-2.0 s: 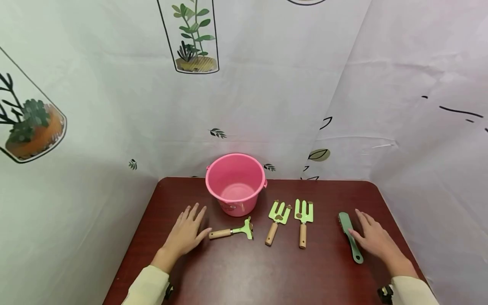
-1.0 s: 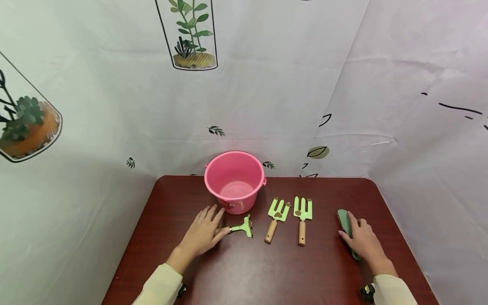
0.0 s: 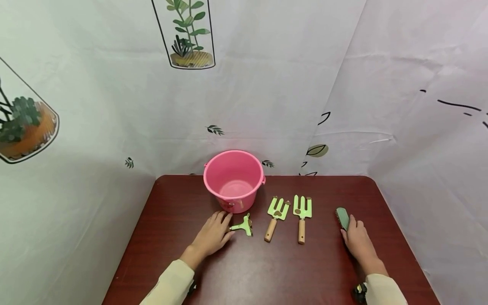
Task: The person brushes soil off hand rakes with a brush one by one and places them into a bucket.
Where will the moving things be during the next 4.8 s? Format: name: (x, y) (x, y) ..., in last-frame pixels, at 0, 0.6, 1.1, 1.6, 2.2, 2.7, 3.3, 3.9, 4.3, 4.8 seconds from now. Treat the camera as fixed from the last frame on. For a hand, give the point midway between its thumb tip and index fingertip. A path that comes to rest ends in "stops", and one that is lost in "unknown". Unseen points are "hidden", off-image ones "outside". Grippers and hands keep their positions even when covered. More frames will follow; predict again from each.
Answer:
small green hand rake with wooden handle: (232, 228) (232, 228) (232, 228) (232, 228) (232, 228) (233, 227) (236, 225) (242, 220) (244, 216) (246, 212)
green scrub brush: (348, 230) (348, 229) (348, 229) (349, 228) (348, 225) (347, 221) (346, 219) (344, 217) (342, 216) (336, 214)
left hand: (229, 225) (229, 226) (227, 229) (225, 229) (224, 231) (225, 232) (228, 228) (234, 222) (236, 218) (239, 215)
right hand: (348, 225) (349, 229) (348, 229) (349, 228) (347, 225) (346, 221) (345, 217) (341, 217) (338, 215) (332, 213)

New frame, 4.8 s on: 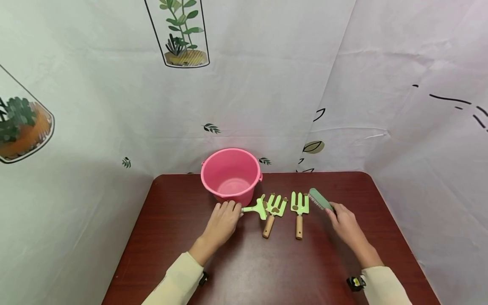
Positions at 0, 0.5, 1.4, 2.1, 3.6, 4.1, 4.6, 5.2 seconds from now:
small green hand rake with wooden handle: (243, 209) (248, 206) (256, 202) (259, 199) (263, 197) stops
green scrub brush: (332, 209) (323, 207) (313, 205) (308, 204) (302, 203) (303, 202) stops
left hand: (236, 213) (241, 209) (245, 204) (249, 202) (255, 196) stops
right hand: (328, 209) (319, 206) (306, 204) (301, 203) (296, 203) (298, 202) (298, 201) (301, 201)

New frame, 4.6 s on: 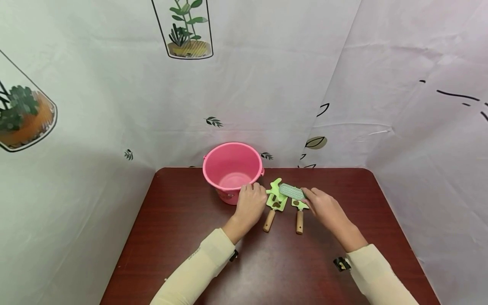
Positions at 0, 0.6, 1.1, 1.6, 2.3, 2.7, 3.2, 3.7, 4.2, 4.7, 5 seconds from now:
green scrub brush: (307, 197) (309, 197) (318, 195) (313, 194) (302, 200) (306, 198) (313, 197) (310, 195) (301, 195) stops
right hand: (300, 197) (303, 196) (313, 195) (308, 194) (297, 200) (301, 198) (308, 197) (304, 194) (295, 194) stops

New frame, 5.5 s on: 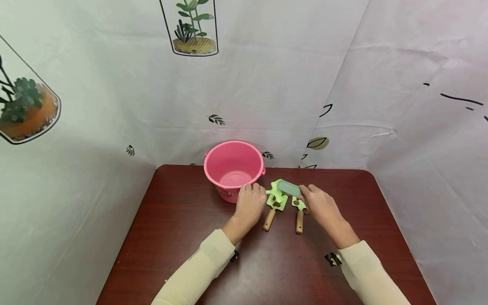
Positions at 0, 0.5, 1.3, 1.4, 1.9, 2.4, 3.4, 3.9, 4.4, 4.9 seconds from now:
green scrub brush: (303, 194) (305, 193) (310, 191) (307, 192) (297, 193) (298, 194) (303, 195) (306, 195) (316, 192) (306, 192)
right hand: (297, 194) (300, 194) (305, 190) (302, 190) (292, 193) (293, 195) (298, 194) (300, 195) (312, 191) (300, 191)

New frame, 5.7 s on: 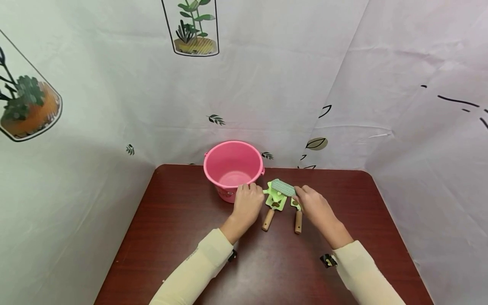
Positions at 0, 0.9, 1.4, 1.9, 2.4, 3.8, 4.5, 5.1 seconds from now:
green scrub brush: (297, 194) (304, 193) (309, 191) (297, 193) (299, 194) (299, 192) (295, 194) (310, 194)
right hand: (292, 194) (299, 193) (304, 191) (292, 193) (294, 194) (294, 192) (291, 195) (305, 195)

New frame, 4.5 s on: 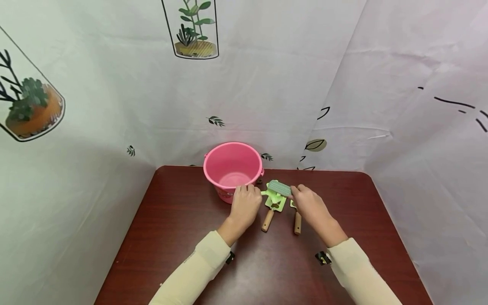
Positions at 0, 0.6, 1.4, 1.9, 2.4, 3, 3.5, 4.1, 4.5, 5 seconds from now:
small green hand rake with wooden handle: (260, 193) (255, 193) (258, 201) (258, 204) (254, 203) (254, 202) stops
green scrub brush: (294, 195) (309, 194) (314, 193) (314, 192) (309, 192) (299, 194) (293, 198) (297, 201) (303, 199) (294, 193)
left hand: (250, 193) (244, 195) (257, 205) stops
right hand: (289, 196) (304, 195) (311, 193) (309, 192) (305, 192) (294, 194) (289, 197) (293, 201) (298, 199) (288, 192)

